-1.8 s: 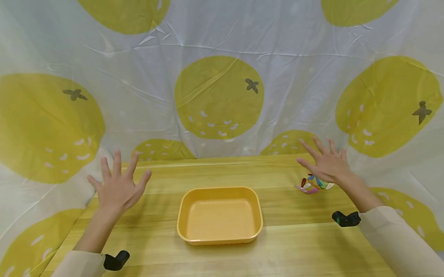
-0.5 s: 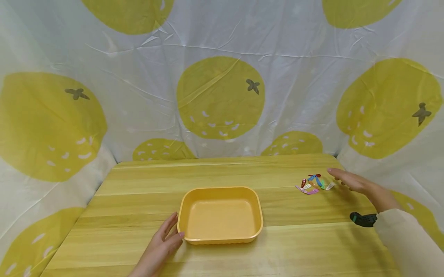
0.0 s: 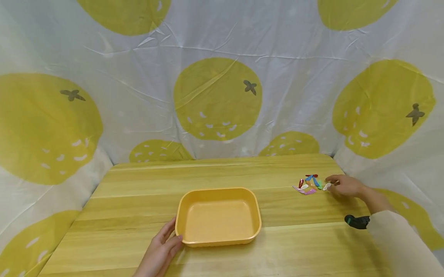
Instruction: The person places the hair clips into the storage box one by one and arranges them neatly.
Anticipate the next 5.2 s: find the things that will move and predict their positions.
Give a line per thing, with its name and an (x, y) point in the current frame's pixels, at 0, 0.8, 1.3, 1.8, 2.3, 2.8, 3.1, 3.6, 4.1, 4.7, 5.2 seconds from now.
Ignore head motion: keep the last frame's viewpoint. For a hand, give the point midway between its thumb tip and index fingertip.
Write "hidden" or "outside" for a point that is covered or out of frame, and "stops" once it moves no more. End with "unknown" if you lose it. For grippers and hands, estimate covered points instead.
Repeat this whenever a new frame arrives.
white hair clip: (327, 187) (326, 189) (328, 188) (311, 181) (294, 180) (277, 179) (271, 180) (258, 181) (244, 183) (226, 192) (210, 200)
right hand: (322, 185) (322, 189) (321, 185) (303, 177) (289, 176) (272, 176) (266, 175) (253, 176) (239, 178) (220, 188) (205, 195)

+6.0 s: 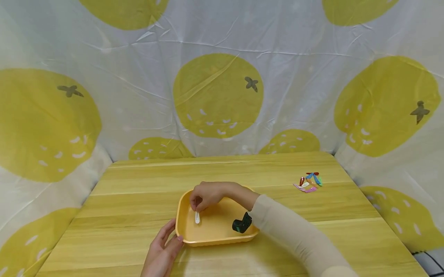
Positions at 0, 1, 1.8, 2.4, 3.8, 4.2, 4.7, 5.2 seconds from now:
right hand: (192, 211) (185, 217) (185, 215) (197, 206) (241, 184) (257, 178) (277, 172) (291, 168)

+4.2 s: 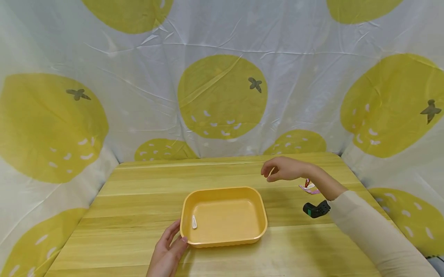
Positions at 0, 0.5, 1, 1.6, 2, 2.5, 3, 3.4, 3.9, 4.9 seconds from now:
right hand: (261, 180) (281, 173) (296, 169) (314, 171) (320, 176) (324, 180) (323, 181) (325, 181) (325, 184) (317, 175)

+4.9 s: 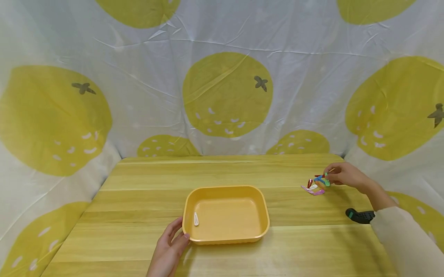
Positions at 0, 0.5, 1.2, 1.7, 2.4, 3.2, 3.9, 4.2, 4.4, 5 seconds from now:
green hair clip: (327, 181) (313, 179) (292, 177) (269, 179) (248, 183) (220, 194) (209, 209) (209, 212) (208, 217) (204, 219)
right hand: (321, 176) (308, 175) (286, 174) (262, 176) (241, 180) (214, 191) (203, 205) (203, 209) (201, 212) (196, 215)

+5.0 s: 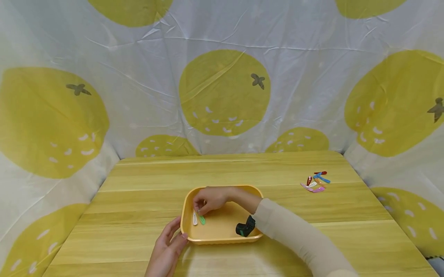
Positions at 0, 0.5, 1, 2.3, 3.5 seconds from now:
right hand: (194, 215) (194, 215) (194, 215) (200, 211) (225, 190)

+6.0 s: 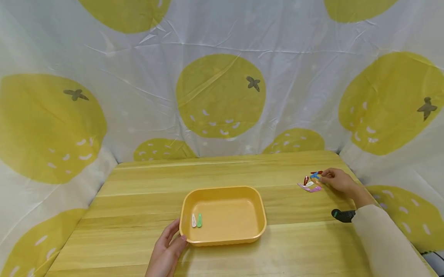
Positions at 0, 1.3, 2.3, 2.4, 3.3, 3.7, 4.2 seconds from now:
blue hair clip: (318, 178) (321, 173) (284, 172) (281, 172) (246, 181) (237, 184) (225, 192)
right hand: (317, 178) (320, 174) (277, 169) (273, 169) (239, 178) (230, 180) (220, 189)

